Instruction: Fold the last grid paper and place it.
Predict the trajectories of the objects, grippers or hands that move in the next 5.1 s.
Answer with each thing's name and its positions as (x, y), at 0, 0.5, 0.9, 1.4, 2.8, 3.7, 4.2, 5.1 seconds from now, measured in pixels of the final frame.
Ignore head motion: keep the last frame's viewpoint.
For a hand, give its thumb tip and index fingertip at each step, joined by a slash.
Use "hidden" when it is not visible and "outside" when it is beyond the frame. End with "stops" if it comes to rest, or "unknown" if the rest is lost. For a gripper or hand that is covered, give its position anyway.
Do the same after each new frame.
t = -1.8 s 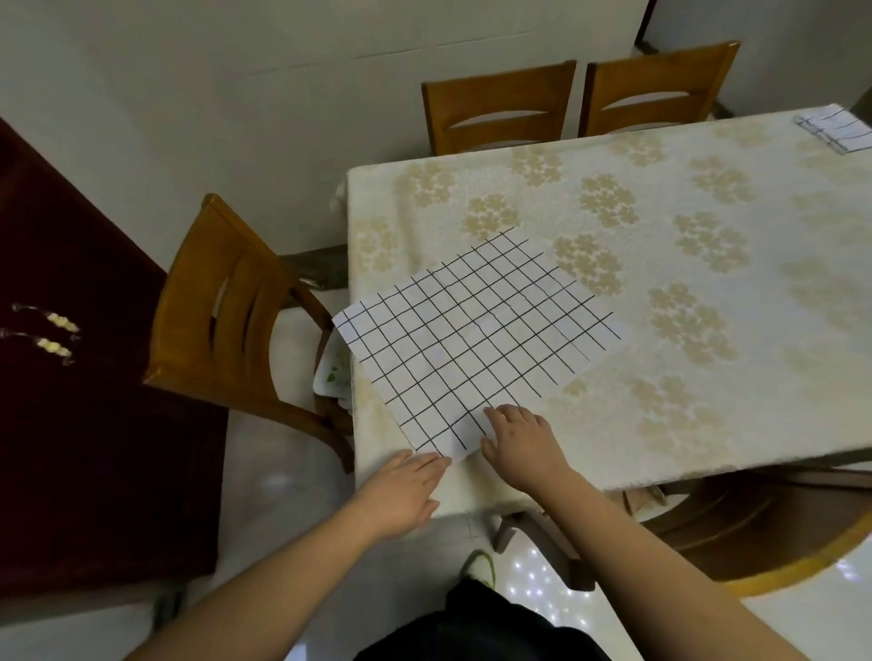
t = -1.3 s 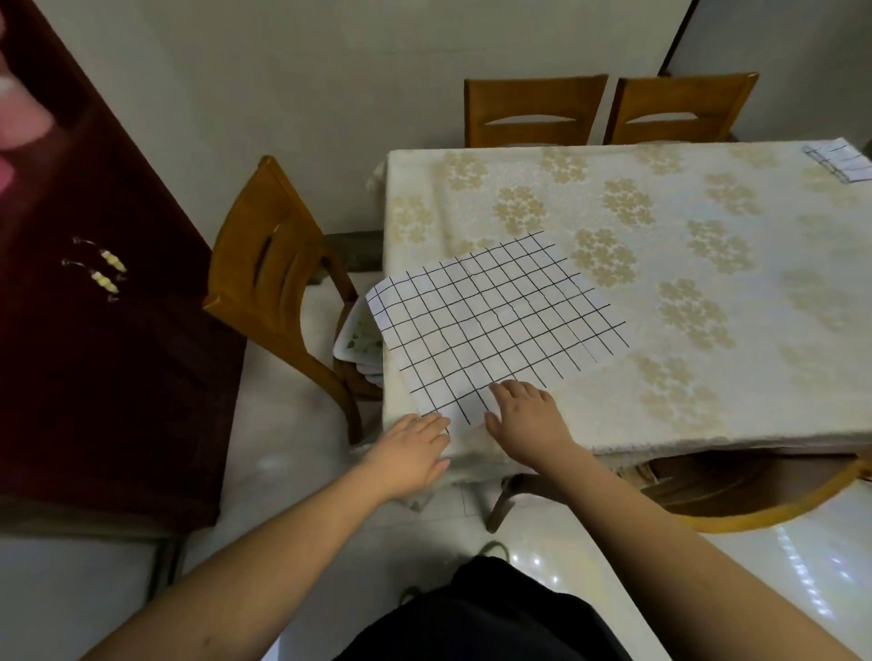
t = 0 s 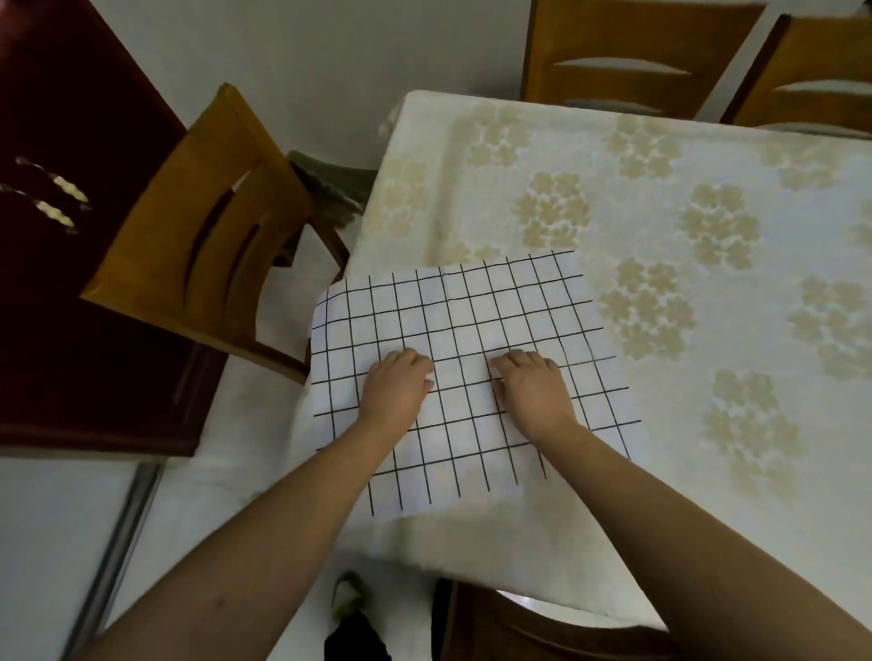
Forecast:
white sheet with black grid pattern: (463, 375) (463, 375) (461, 368) (461, 369) (507, 398) (458, 409) (456, 404) (531, 353)
left hand: (429, 376)/(429, 363) (431, 371)/(427, 369) (428, 374)/(428, 373) (424, 378)/(430, 377) (418, 376)/(414, 370) (311, 345)/(318, 338) (301, 344)/(307, 337) (343, 325)/(346, 315)
right hand: (505, 388)/(498, 371) (485, 373)/(484, 357) (480, 370)/(483, 363) (485, 361)/(490, 366) (618, 407)/(620, 406) (621, 473)/(633, 466) (635, 472)/(641, 476) (723, 471)/(720, 457)

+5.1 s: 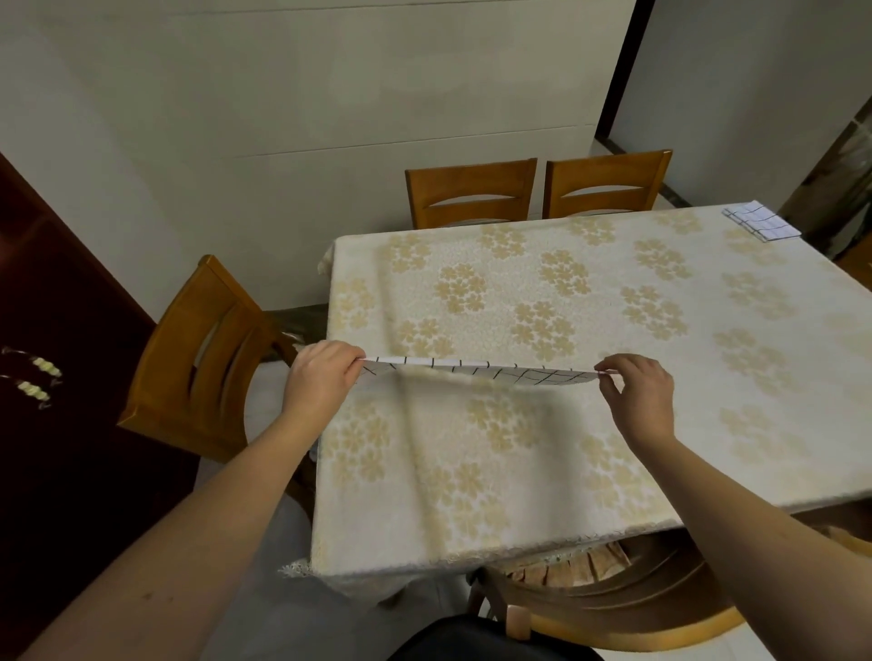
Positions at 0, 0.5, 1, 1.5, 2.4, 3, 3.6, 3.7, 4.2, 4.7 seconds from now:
white sheet with black grid pattern: (480, 371) (473, 414) (473, 414) (473, 414) (473, 414) (473, 414) (473, 420) (474, 421) (482, 427) (490, 418)
left hand: (358, 366)/(358, 360) (391, 491)/(396, 475) (442, 473)/(446, 442) (445, 455)/(445, 437) (472, 413)/(467, 402) (468, 380)/(467, 371) (468, 368)/(462, 366) (469, 370)/(465, 364) (477, 374)/(472, 374) (480, 376)/(489, 362)
right hand: (605, 382)/(599, 373) (569, 475)/(560, 462) (475, 460)/(479, 439) (497, 438)/(502, 414) (537, 402)/(541, 386) (507, 453)/(502, 456) (487, 443)/(485, 451) (492, 444)/(487, 450) (513, 454)/(508, 456) (522, 433)/(535, 425)

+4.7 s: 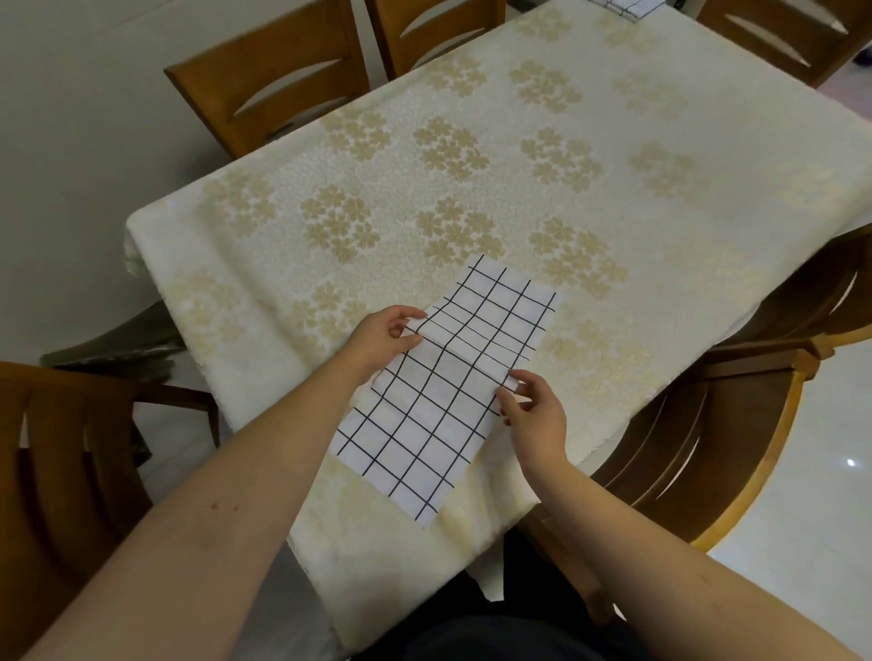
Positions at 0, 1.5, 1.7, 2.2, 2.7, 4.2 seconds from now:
white sheet with black grid pattern: (452, 375) (451, 385) (453, 398) (455, 370) (422, 417) (413, 460)
left hand: (422, 340)/(424, 316) (371, 339)/(376, 344) (409, 382)/(405, 364) (442, 344)/(413, 342) (360, 403)/(359, 405) (362, 438)/(370, 418)
right hand: (503, 388)/(511, 371) (518, 317)/(511, 316) (491, 320)/(486, 321) (499, 344)/(516, 345) (505, 345)/(510, 353) (437, 395)/(440, 361)

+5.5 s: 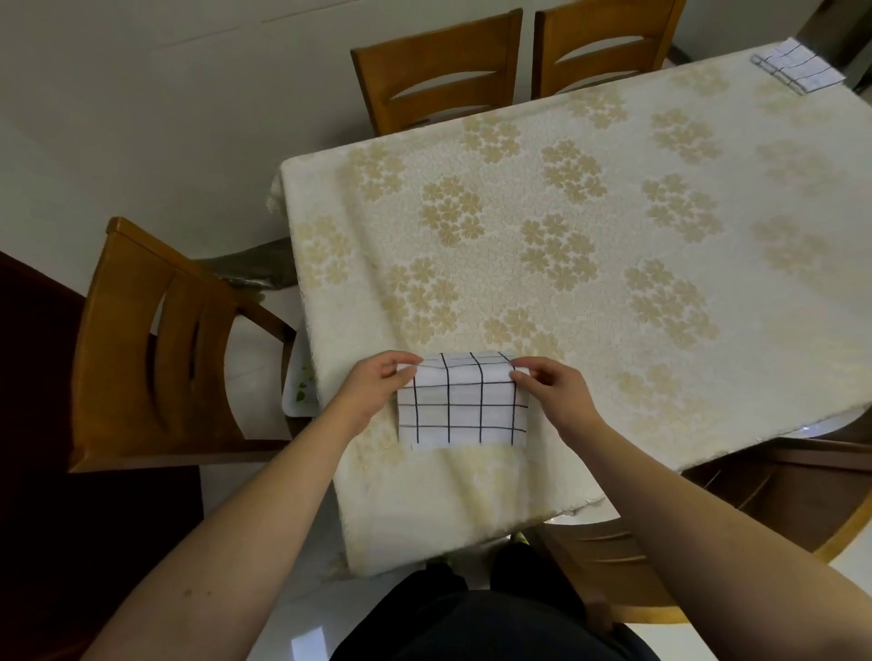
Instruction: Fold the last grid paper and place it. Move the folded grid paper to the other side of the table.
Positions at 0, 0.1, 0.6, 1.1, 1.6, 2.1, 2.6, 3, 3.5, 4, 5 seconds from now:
white sheet with black grid pattern: (463, 398) (462, 377) (466, 362) (467, 394) (467, 394) (467, 394) (467, 394) (468, 394) (458, 410) (461, 424) (472, 422)
left hand: (416, 372)/(423, 359) (413, 345)/(420, 336) (412, 369)/(416, 362) (409, 408)/(416, 399) (411, 399)/(418, 383) (453, 402)/(454, 370) (448, 402)/(447, 365) (406, 392)/(404, 379) (416, 395)/(407, 400) (411, 405)/(398, 406) (427, 403)/(430, 387)
right hand: (513, 374)/(513, 363) (516, 355)/(514, 347) (523, 377)/(520, 379) (530, 408)/(518, 421) (520, 407)/(514, 400) (481, 403)/(490, 373) (493, 399)/(505, 366) (522, 402)/(536, 384) (500, 404)/(512, 410) (496, 418)/(504, 416) (526, 425)/(534, 433)

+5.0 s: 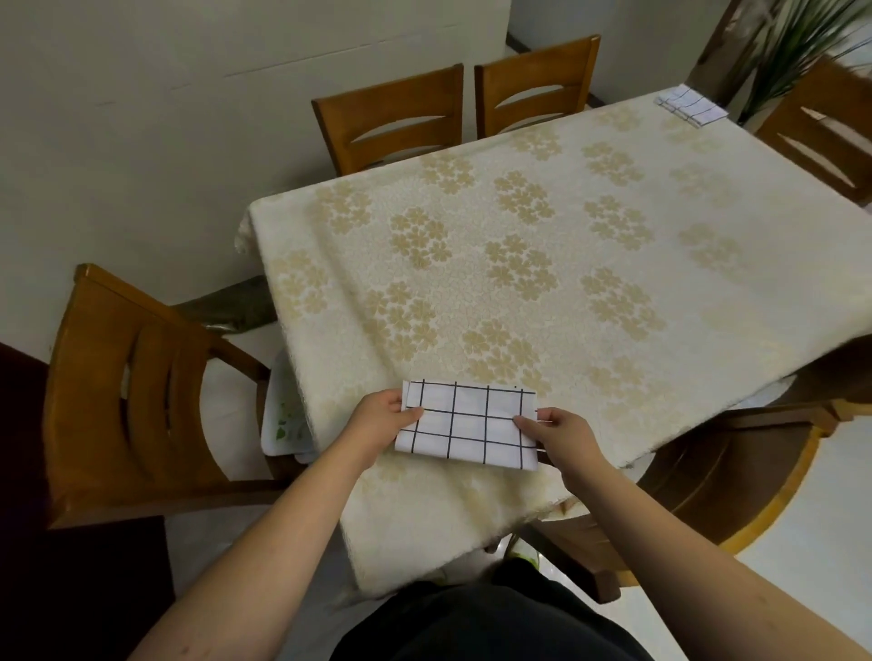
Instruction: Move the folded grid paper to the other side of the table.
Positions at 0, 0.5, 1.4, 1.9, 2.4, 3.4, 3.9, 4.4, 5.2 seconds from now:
white sheet with black grid pattern: (467, 424) (551, 433) outside outside outside outside outside outside outside
left hand: (423, 412)/(423, 397) (497, 395)/(502, 395) outside outside outside outside outside outside outside
right hand: (517, 420)/(525, 427) (623, 440)/(611, 440) outside outside outside outside outside outside outside

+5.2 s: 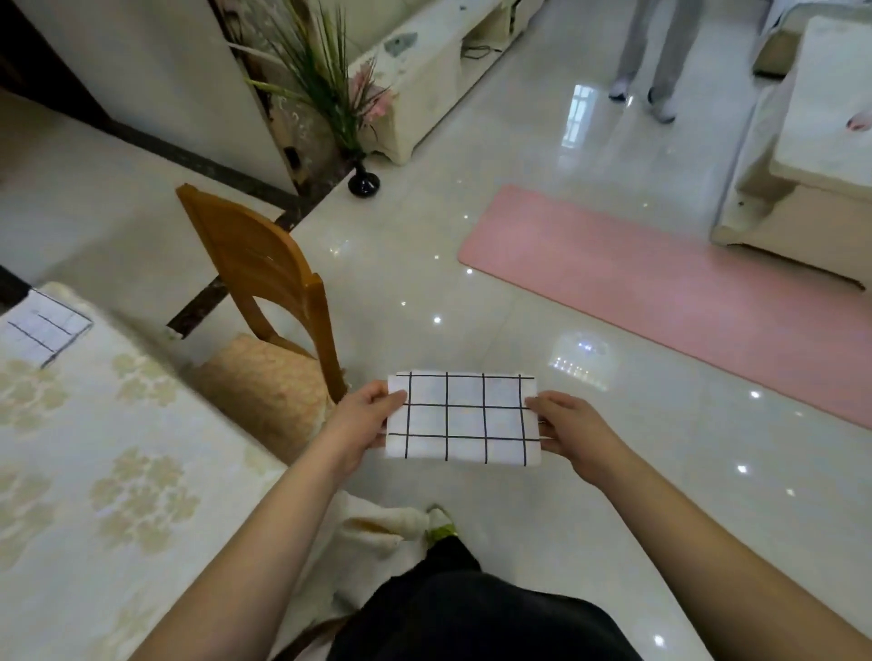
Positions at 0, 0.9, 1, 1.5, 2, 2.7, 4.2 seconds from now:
white sheet with black grid pattern: (463, 417) (415, 230) (416, 212) (374, 175) (313, 148) (242, 115) (40, 219)
left hand: (405, 393)/(409, 397) (367, 228)/(371, 229) (366, 212)/(370, 212) (330, 181)/(335, 182) (275, 162)/(278, 162) (209, 125)/(215, 128) (34, 238)/(41, 243)
right hand: (526, 403)/(520, 408) (455, 207)/(456, 214) (453, 186)/(451, 195) (403, 151)/(403, 156) (335, 120)/(335, 126) (250, 92)/(250, 97) (9, 206)/(22, 210)

